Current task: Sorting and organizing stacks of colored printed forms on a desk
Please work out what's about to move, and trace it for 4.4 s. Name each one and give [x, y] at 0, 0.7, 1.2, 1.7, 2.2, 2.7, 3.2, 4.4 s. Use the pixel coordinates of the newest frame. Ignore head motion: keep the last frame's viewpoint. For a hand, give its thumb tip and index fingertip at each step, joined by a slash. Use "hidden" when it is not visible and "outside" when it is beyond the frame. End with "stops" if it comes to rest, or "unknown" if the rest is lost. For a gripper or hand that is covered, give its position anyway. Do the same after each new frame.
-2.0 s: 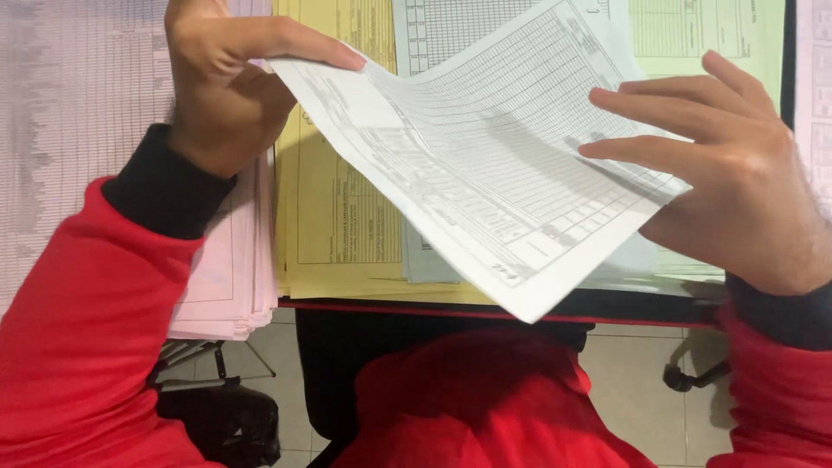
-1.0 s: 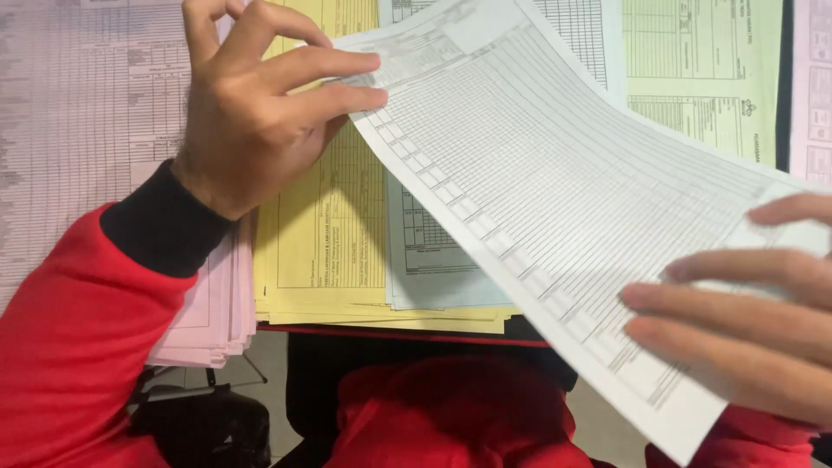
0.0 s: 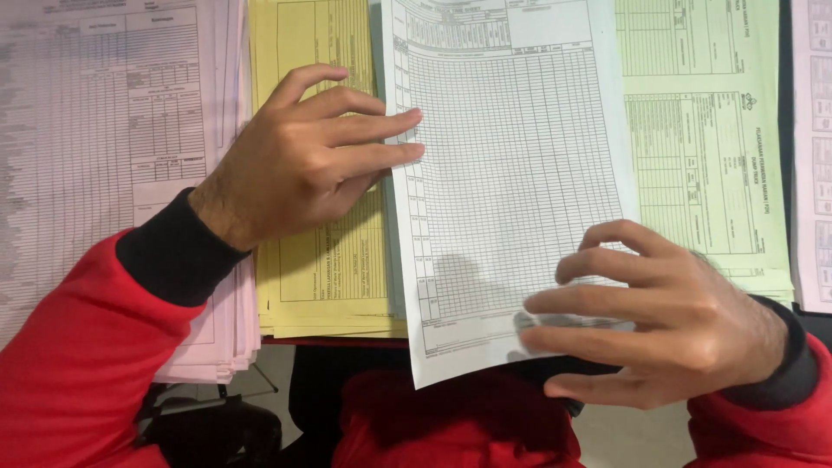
light blue grid form: [510, 175] [501, 168] [498, 148] [497, 141] [498, 127] stops
left hand: [382, 154]/[416, 153] [382, 161]/[410, 139] [376, 133]/[401, 110] [372, 126]/[403, 96] [412, 239]/[452, 148] [417, 228]/[449, 137] [419, 232]/[458, 150] [399, 235]/[436, 135]
right hand: [536, 385]/[528, 336] [522, 367]/[482, 284] [528, 328]/[494, 265] [535, 316]/[500, 258] [532, 320]/[501, 241] [527, 322]/[495, 213] [516, 272]/[493, 182] outside

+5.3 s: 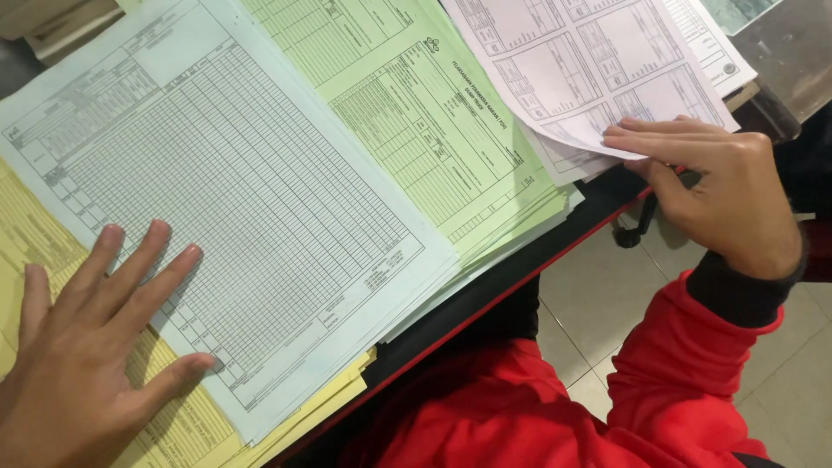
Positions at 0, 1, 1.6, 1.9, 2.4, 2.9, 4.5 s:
pink form with boxed panels: [585, 45] outside outside outside outside outside outside
left hand: [212, 363]/[194, 247] [179, 361]/[94, 345] outside outside outside outside [49, 341]/[11, 262]
right hand: [644, 156]/[610, 140] [250, 381]/[263, 394] [196, 424]/[187, 465] outside outside outside [575, 206]/[584, 156]

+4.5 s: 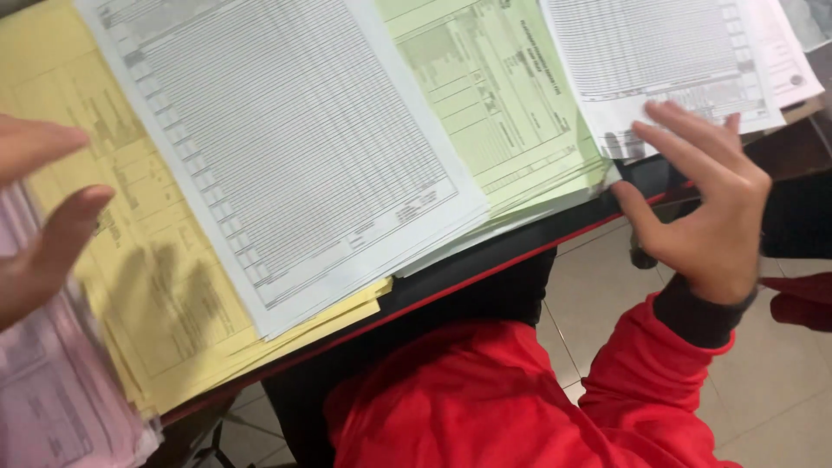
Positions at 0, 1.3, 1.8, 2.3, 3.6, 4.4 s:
light blue grid form: [650, 39] [588, 57] [451, 191] [373, 168] [293, 120] [305, 122]
left hand: [106, 200]/[84, 123] [201, 181]/[169, 141] [196, 196]/[2, 70] [184, 218]/[173, 217] [238, 362]/[277, 303] [259, 254]/[222, 145]
right hand: [612, 182]/[633, 131] [714, 186]/[711, 208] [651, 242]/[676, 239] [410, 352]/[489, 314] [483, 172]/[450, 145] [469, 198]/[448, 160]

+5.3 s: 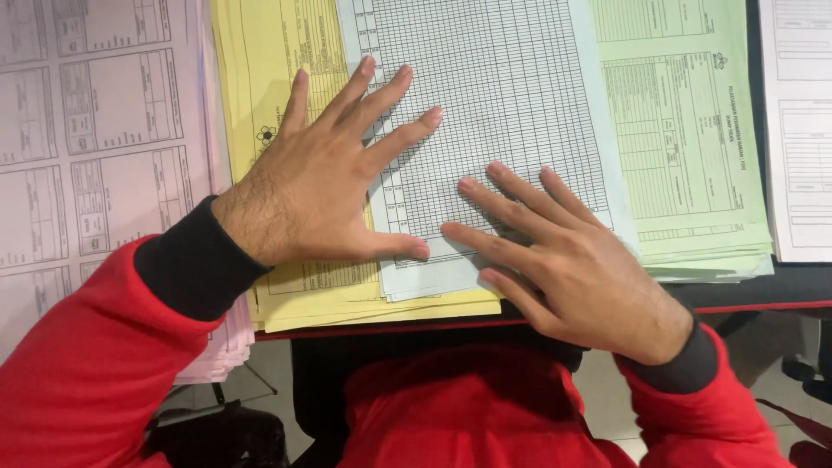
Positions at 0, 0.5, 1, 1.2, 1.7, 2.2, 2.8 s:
white receipt form with tables: [801, 104] [801, 104] [801, 104] [801, 104] [801, 104] [801, 104] outside
left hand: [429, 261]/[439, 109] [421, 273]/[437, 111] [419, 270]/[434, 109] [420, 273]/[435, 107] [423, 259]/[450, 98] [421, 254]/[455, 96] [425, 254]/[457, 97]
right hand: [484, 276]/[444, 223] [483, 220]/[462, 82] unknown

